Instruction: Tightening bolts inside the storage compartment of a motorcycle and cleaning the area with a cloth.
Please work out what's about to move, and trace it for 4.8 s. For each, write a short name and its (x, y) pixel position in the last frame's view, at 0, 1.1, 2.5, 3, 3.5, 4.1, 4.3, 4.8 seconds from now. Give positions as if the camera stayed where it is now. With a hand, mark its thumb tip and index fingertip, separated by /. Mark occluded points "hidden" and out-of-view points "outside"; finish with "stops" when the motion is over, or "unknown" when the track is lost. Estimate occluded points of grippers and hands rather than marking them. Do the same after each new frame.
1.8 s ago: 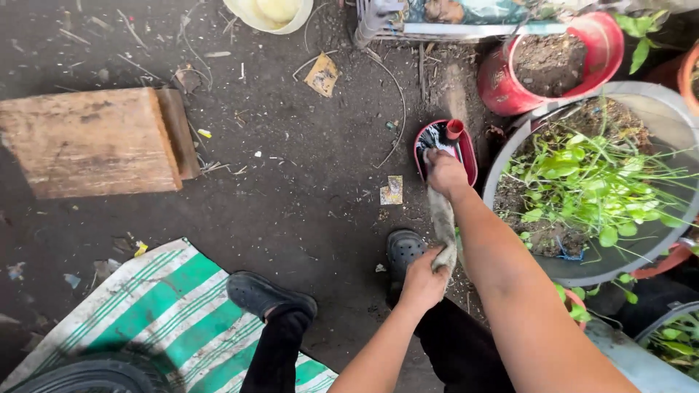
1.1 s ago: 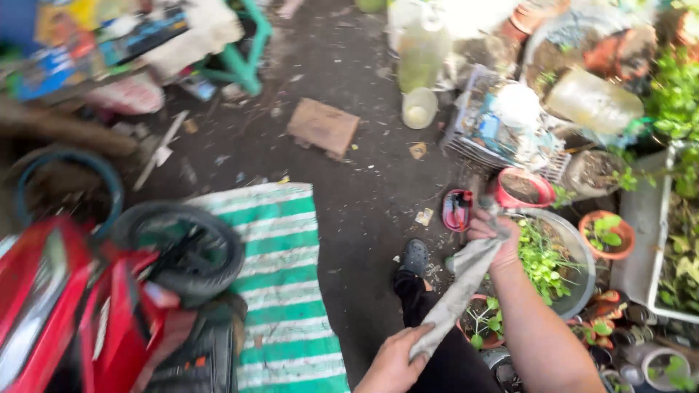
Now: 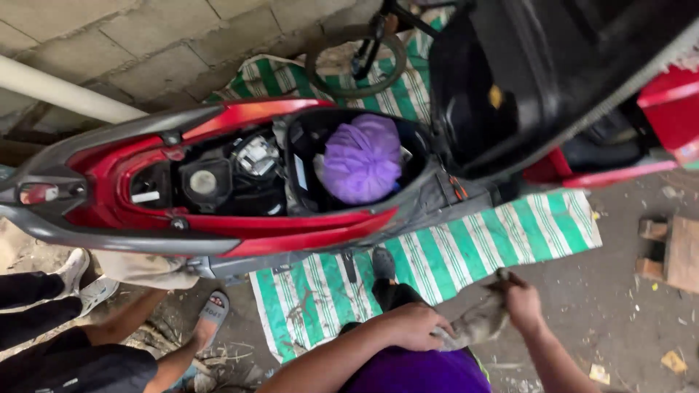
dirty gray cloth: (478, 323) (268, 204) (260, 195) (262, 199) (292, 215) (266, 235) stops
left hand: (442, 342)/(454, 337) (241, 229)/(260, 227) (240, 227)/(259, 225) (243, 226)/(257, 227) (233, 245)/(247, 253) (230, 257)/(249, 265) stops
right hand: (502, 278)/(494, 277) (279, 154)/(294, 137) (255, 137)/(283, 130) (265, 150)/(293, 137) (337, 204)/(339, 197) (289, 194)/(298, 173) (280, 195)/(294, 180) (274, 193)/(295, 180)

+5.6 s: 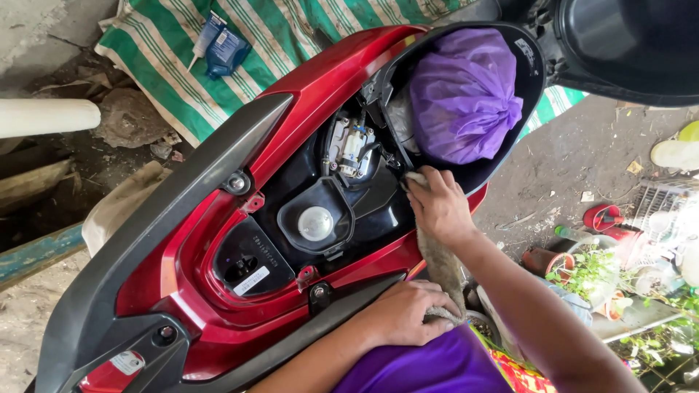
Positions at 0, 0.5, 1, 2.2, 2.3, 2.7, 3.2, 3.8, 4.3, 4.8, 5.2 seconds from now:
dirty gray cloth: (442, 264) (438, 263) (435, 272) (444, 261) (443, 259) (448, 253) (464, 244) (463, 241) (467, 253) (462, 256) (500, 239)
left hand: (451, 325)/(458, 319) (450, 328)/(459, 321) (448, 324)/(453, 314) (453, 324)/(453, 314) (452, 324)/(452, 313) (449, 324)/(452, 315) (474, 321)/(474, 310) (505, 325)/(507, 311) (515, 318)/(514, 308) (507, 319)/(507, 311) (508, 335)/(506, 321)
right hand: (413, 195)/(412, 181) (443, 212)/(440, 193) (419, 212)/(422, 199) (428, 209)/(427, 194) (430, 204)/(424, 198) (430, 223)/(433, 213) (442, 207)/(441, 206) (442, 197)/(423, 192) (449, 221)/(435, 198) (457, 222)/(439, 200) (523, 213)/(511, 202)

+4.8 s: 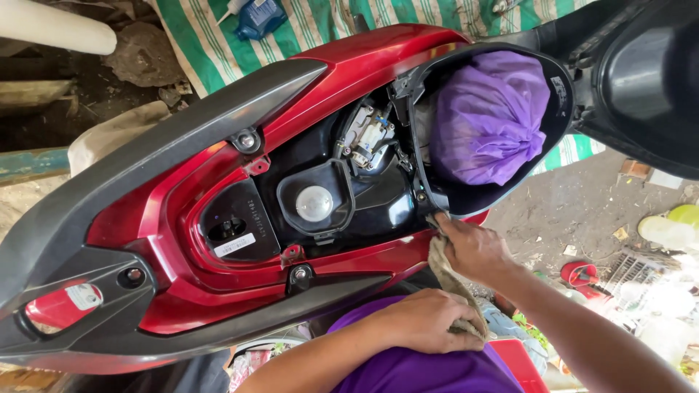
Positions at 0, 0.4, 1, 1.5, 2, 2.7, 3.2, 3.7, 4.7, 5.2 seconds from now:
dirty gray cloth: (448, 275) (490, 267) (446, 278) (439, 261) (445, 281) (435, 280) (433, 280) (421, 268) (412, 225) (411, 212)
left hand: (482, 347)/(482, 340) (480, 363)/(479, 349) (481, 361)/(476, 346) (481, 355)/(476, 342) (471, 345)/(469, 333) (427, 326)/(422, 311) (436, 328)/(430, 317) (434, 317)/(429, 307) (435, 297)/(435, 271) (430, 293)/(430, 261)
right hand: (449, 242)/(436, 216) (517, 248)/(508, 234) (457, 244)/(448, 218) (436, 217)/(427, 192) (408, 216)/(421, 183) (413, 214)/(419, 181) (422, 200)/(421, 181) (409, 198)/(412, 191) (384, 137)/(402, 142) (392, 122)/(391, 112)

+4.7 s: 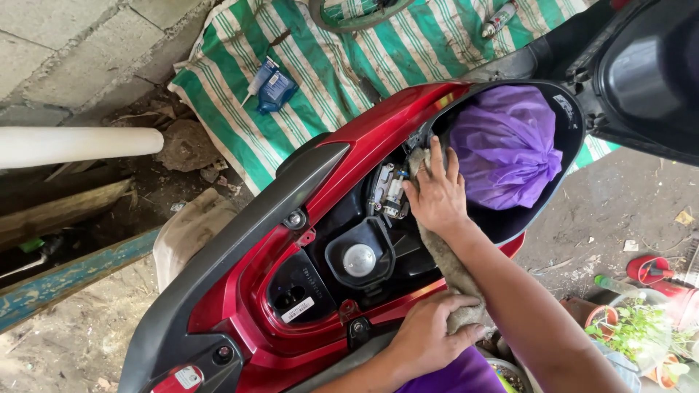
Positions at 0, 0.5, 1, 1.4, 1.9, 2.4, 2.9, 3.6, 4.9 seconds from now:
dirty gray cloth: (448, 260) (443, 248) (438, 242) (447, 232) (433, 214) (521, 304) (487, 312) (478, 312) (494, 290)
left hand: (483, 329)/(478, 301) (478, 324)/(471, 292) (474, 319)/(468, 290) (473, 316)/(467, 288) (478, 323)/(478, 304) outside/(492, 382) outside/(492, 374) (497, 388)/(486, 361) (490, 372)/(482, 352)
right hand: (405, 183)/(422, 182) (409, 167)/(407, 159) (421, 149)/(416, 146) (430, 161)/(425, 149) (438, 142)/(431, 142) (559, 261)/(553, 256) (473, 257)/(476, 255) (452, 250)/(451, 245) (512, 252)/(512, 227)

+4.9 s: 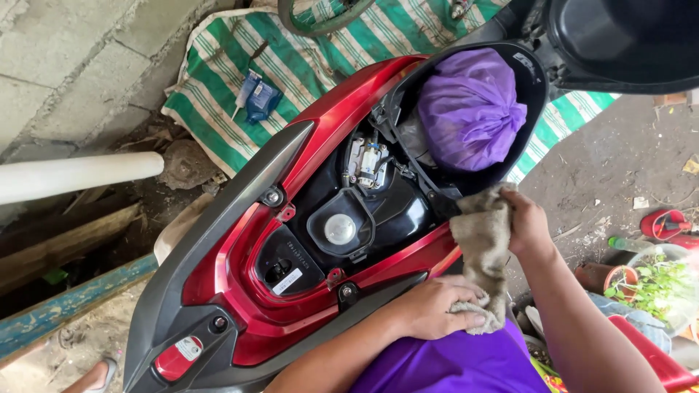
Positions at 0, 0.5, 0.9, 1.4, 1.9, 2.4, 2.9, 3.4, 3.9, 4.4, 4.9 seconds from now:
dirty gray cloth: (483, 247) (467, 219) (440, 261) (436, 274) (461, 267) (498, 266) (385, 289) (391, 278) (417, 322) (421, 285) (511, 271)
left hand: (480, 318)/(475, 305) (465, 302)/(454, 299) (459, 304)/(458, 291) (468, 316)/(462, 314) (477, 326)/(475, 316) (480, 324)/(480, 315) (404, 320)/(402, 311) (406, 314)/(407, 309) (414, 326)/(417, 315) (429, 327)/(432, 318) (501, 304)/(497, 294)
right hand: (500, 211)/(497, 188) (508, 190)/(506, 177) (375, 213)/(387, 186) (388, 226)/(381, 223) (449, 199)/(433, 187) (523, 233)/(515, 219) (295, 222)/(295, 222) (313, 225)/(307, 214) (309, 251)/(297, 245) (359, 269)/(358, 273) (549, 251)/(514, 239)

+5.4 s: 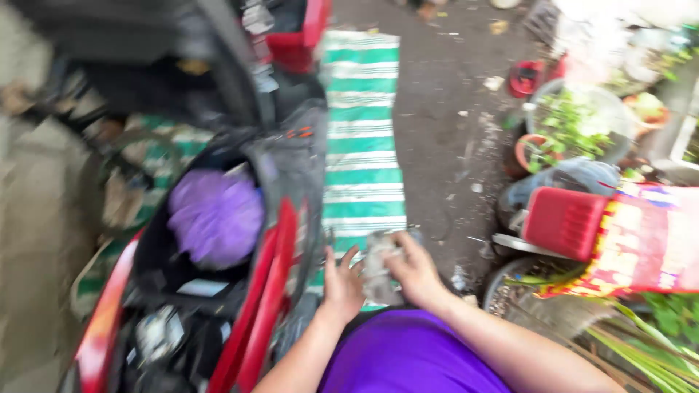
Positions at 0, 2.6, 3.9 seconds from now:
left hand: (336, 247)/(363, 245) (385, 100)/(377, 114) (380, 240)/(373, 239)
right hand: (379, 260)/(380, 248) outside (400, 91)/(389, 101)

